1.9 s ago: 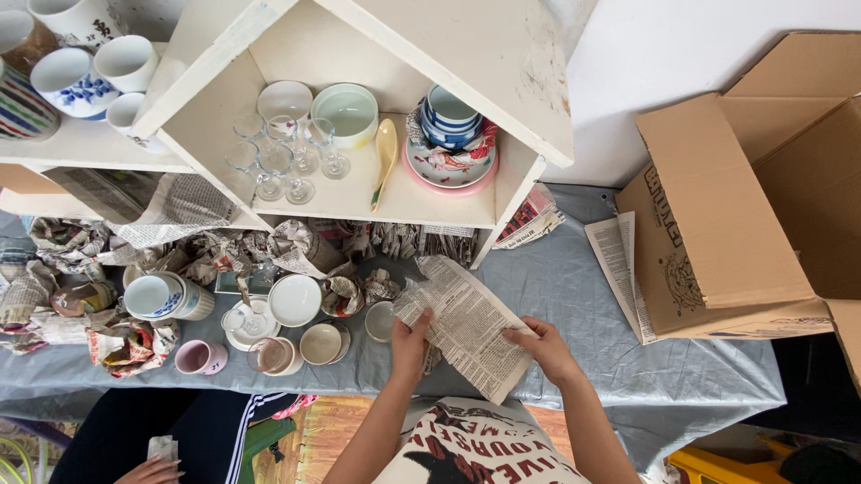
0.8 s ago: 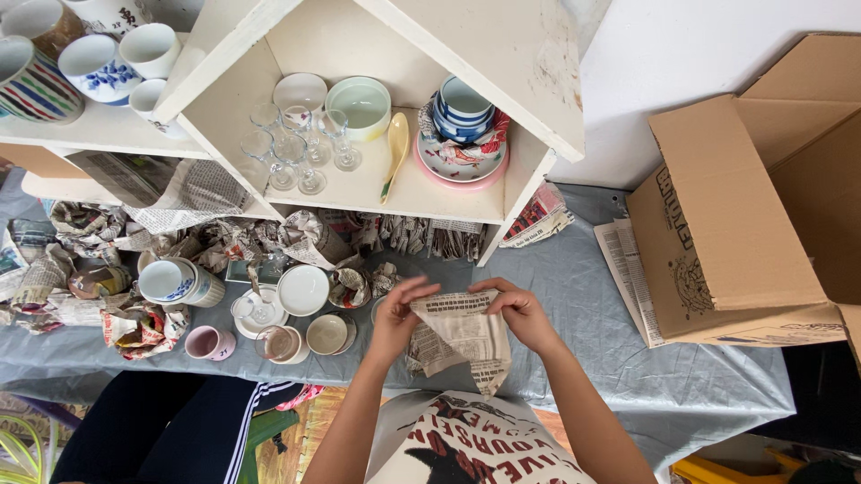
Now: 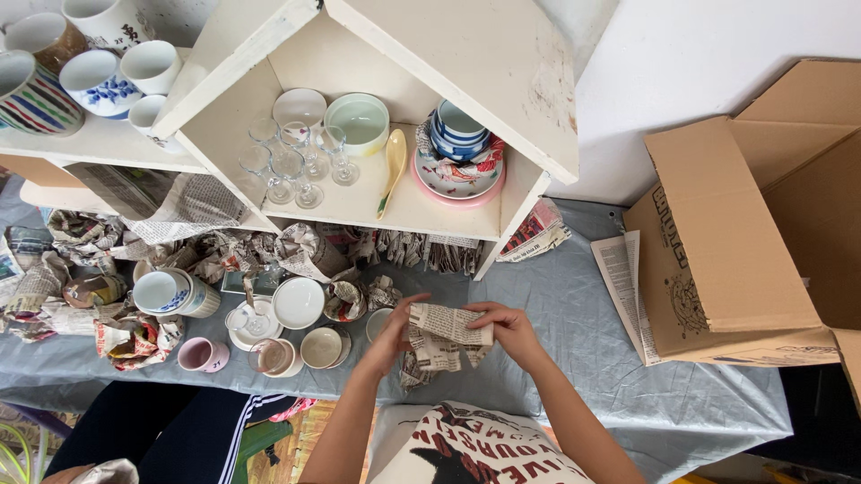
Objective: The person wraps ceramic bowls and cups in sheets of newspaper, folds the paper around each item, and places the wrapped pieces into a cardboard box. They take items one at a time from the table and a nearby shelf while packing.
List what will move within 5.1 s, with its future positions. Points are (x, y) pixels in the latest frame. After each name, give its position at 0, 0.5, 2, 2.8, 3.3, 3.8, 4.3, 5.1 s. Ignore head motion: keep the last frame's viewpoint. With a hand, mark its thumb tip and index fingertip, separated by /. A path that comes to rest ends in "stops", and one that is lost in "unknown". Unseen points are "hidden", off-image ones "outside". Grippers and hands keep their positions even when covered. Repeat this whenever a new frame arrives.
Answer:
torn newspaper sheet: (447, 336) (413, 324) hidden hidden hidden hidden hidden hidden
newspaper sheet with red masthead: hidden hidden (533, 318) (492, 342) (513, 298) (524, 299) (486, 290) (540, 343)
left hand: (410, 311)/(425, 300) (397, 318)/(392, 313) (450, 268)/(420, 244) (464, 312)/(458, 310) (439, 301)/(447, 308) (512, 348)/(498, 314) (477, 316)/(482, 312) (454, 300)/(450, 304)
right hand: (482, 329)/(468, 328) (447, 297)/(430, 277) (574, 348)/(587, 324) (529, 345)/(523, 335) (573, 318)/(555, 313) (548, 327)/(552, 317) (538, 347)/(540, 336) (654, 308)/(676, 313)

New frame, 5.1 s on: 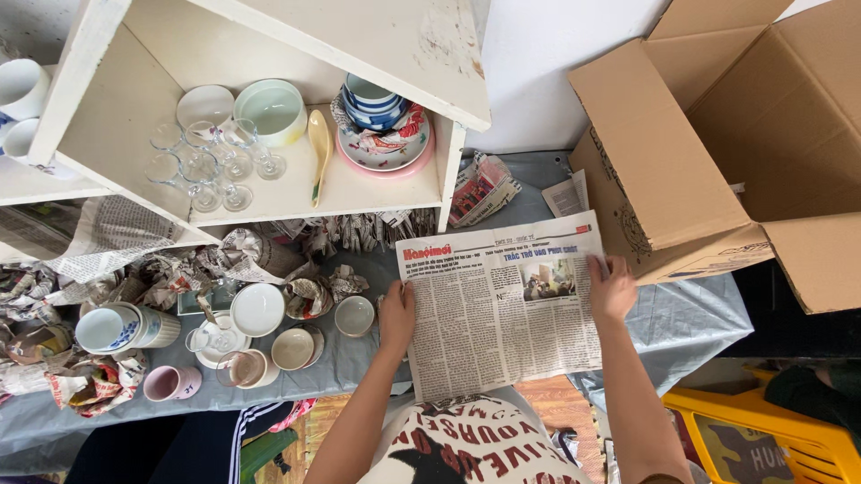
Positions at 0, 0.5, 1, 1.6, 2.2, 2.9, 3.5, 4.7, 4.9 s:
newspaper sheet with red masthead: (502, 307) (515, 309) (509, 298) (495, 285) (495, 285) (495, 285) (534, 263) (547, 253) (545, 252)
small pale ceramic cup: (354, 316) (354, 316) (354, 316) (354, 316) (354, 316) (438, 288) (500, 277) hidden hidden
left hand: (411, 284)/(409, 288) (441, 306)/(439, 276) (446, 345)/(430, 301) (337, 322)/(333, 328) (308, 311)/(318, 331) (405, 290)/(405, 294) (464, 291)/(465, 292) (524, 299)/(528, 282) (530, 301)/(529, 272)
right hand: (589, 256)/(609, 257) (466, 336)/(475, 293) (453, 325)/(457, 276) (421, 331)/(426, 279) (384, 304)/(384, 286) (442, 291)/(437, 286) (516, 275)/(524, 261) (548, 275)/(537, 276) (550, 278)/(536, 273)

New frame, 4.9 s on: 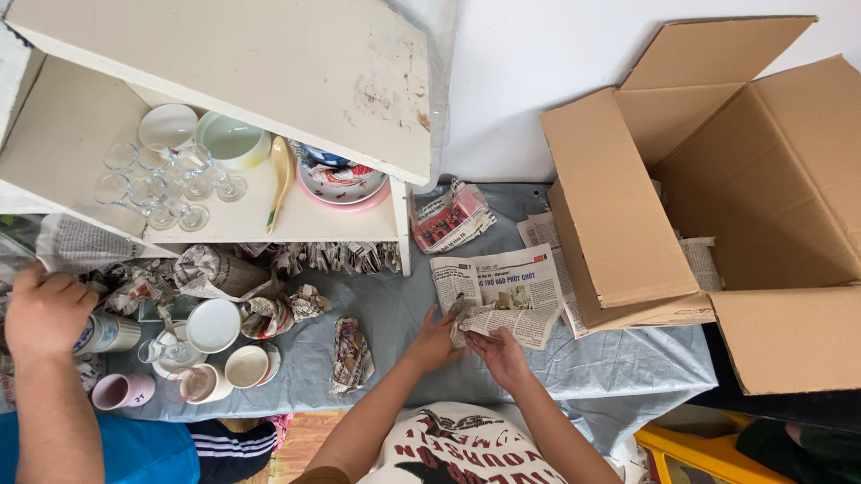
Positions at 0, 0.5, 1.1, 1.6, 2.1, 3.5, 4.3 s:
newspaper sheet with red masthead: (496, 296) (491, 288) (485, 273) (494, 284) (463, 297) (471, 312) (452, 299)
left hand: (467, 352)/(470, 321) (467, 337)/(473, 323) (459, 274)/(458, 273) (474, 321)/(476, 304) (472, 325)/(472, 305) (466, 309)/(452, 288) (450, 309)/(454, 281)
right hand: (489, 330)/(477, 322) (474, 338)/(467, 313) (468, 310)/(468, 312) (477, 333)/(473, 314) (482, 319)/(476, 298) (475, 305)/(487, 297) (463, 316)/(466, 273)

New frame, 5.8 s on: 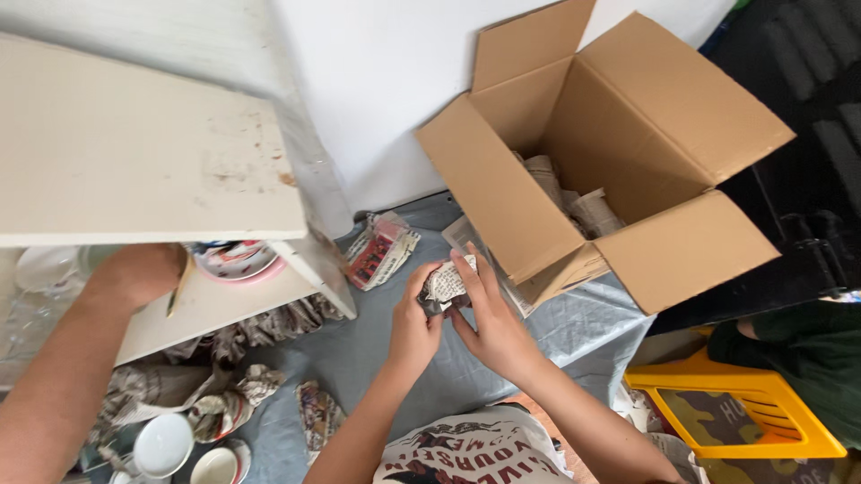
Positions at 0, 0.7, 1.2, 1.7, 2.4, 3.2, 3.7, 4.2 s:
newspaper sheet with red masthead: (448, 284) (681, 132) (550, 147) (516, 154) (543, 190) hidden hidden hidden
left hand: (438, 307)/(434, 260) (653, 230)/(623, 207) (645, 217)/(617, 197) (644, 210)/(616, 194) (639, 218)/(613, 199) (554, 247)/(543, 221) (412, 336)/(405, 329) (299, 346)/(288, 339)
right hand: (457, 313)/(458, 256) (703, 123)/(688, 95) (558, 136)/(562, 129) (525, 158)/(525, 150) (556, 182)/(543, 177) (628, 157)/(611, 132) (499, 317)/(475, 302) (350, 361)/(339, 353)

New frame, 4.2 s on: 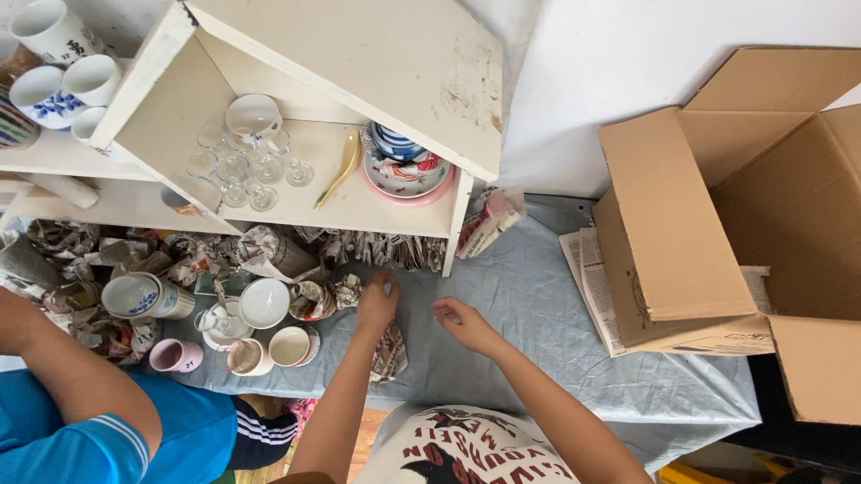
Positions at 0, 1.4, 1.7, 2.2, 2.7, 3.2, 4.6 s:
newspaper sheet with black-and-white photo: hidden (458, 301) (480, 323) (503, 306) (509, 260) (508, 282) (508, 332)
left hand: (397, 280)/(389, 269) (446, 336)/(436, 300) (456, 327)/(460, 323) (473, 317)/(475, 315) (450, 276)/(457, 279) (461, 278)/(455, 283) (430, 308)/(426, 280)
right hand: (440, 319)/(432, 306) (458, 318)/(456, 313) (481, 333)/(484, 339) (509, 323)/(510, 316) (537, 324)/(537, 318) (528, 331)/(577, 334) (451, 374)/(470, 329)

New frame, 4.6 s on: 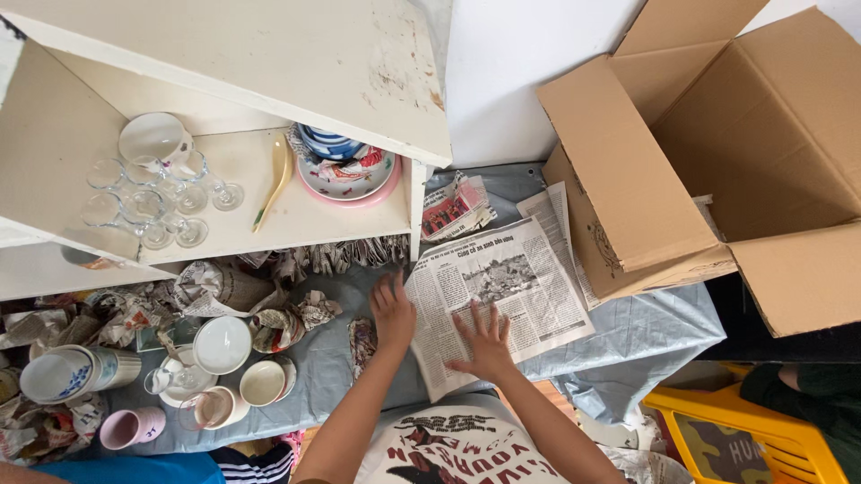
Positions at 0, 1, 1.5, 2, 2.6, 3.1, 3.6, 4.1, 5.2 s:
newspaper sheet with black-and-white photo: (495, 304) (488, 328) (487, 319) stops
left hand: (408, 299)/(398, 269) (433, 387)/(413, 324) (431, 382)/(410, 317) (427, 382)/(414, 315) (415, 368)/(405, 316) (399, 378)/(391, 349) (267, 373)/(258, 360) (415, 361)/(411, 350) (236, 343)/(257, 334)
right hand: (445, 362)/(455, 311) (418, 325)/(411, 282) (411, 299)/(409, 262) (409, 306)/(403, 269) (423, 355)/(417, 319) (404, 376)/(398, 333) (390, 367)/(388, 335) (414, 372)/(404, 337) (408, 364)/(401, 338)

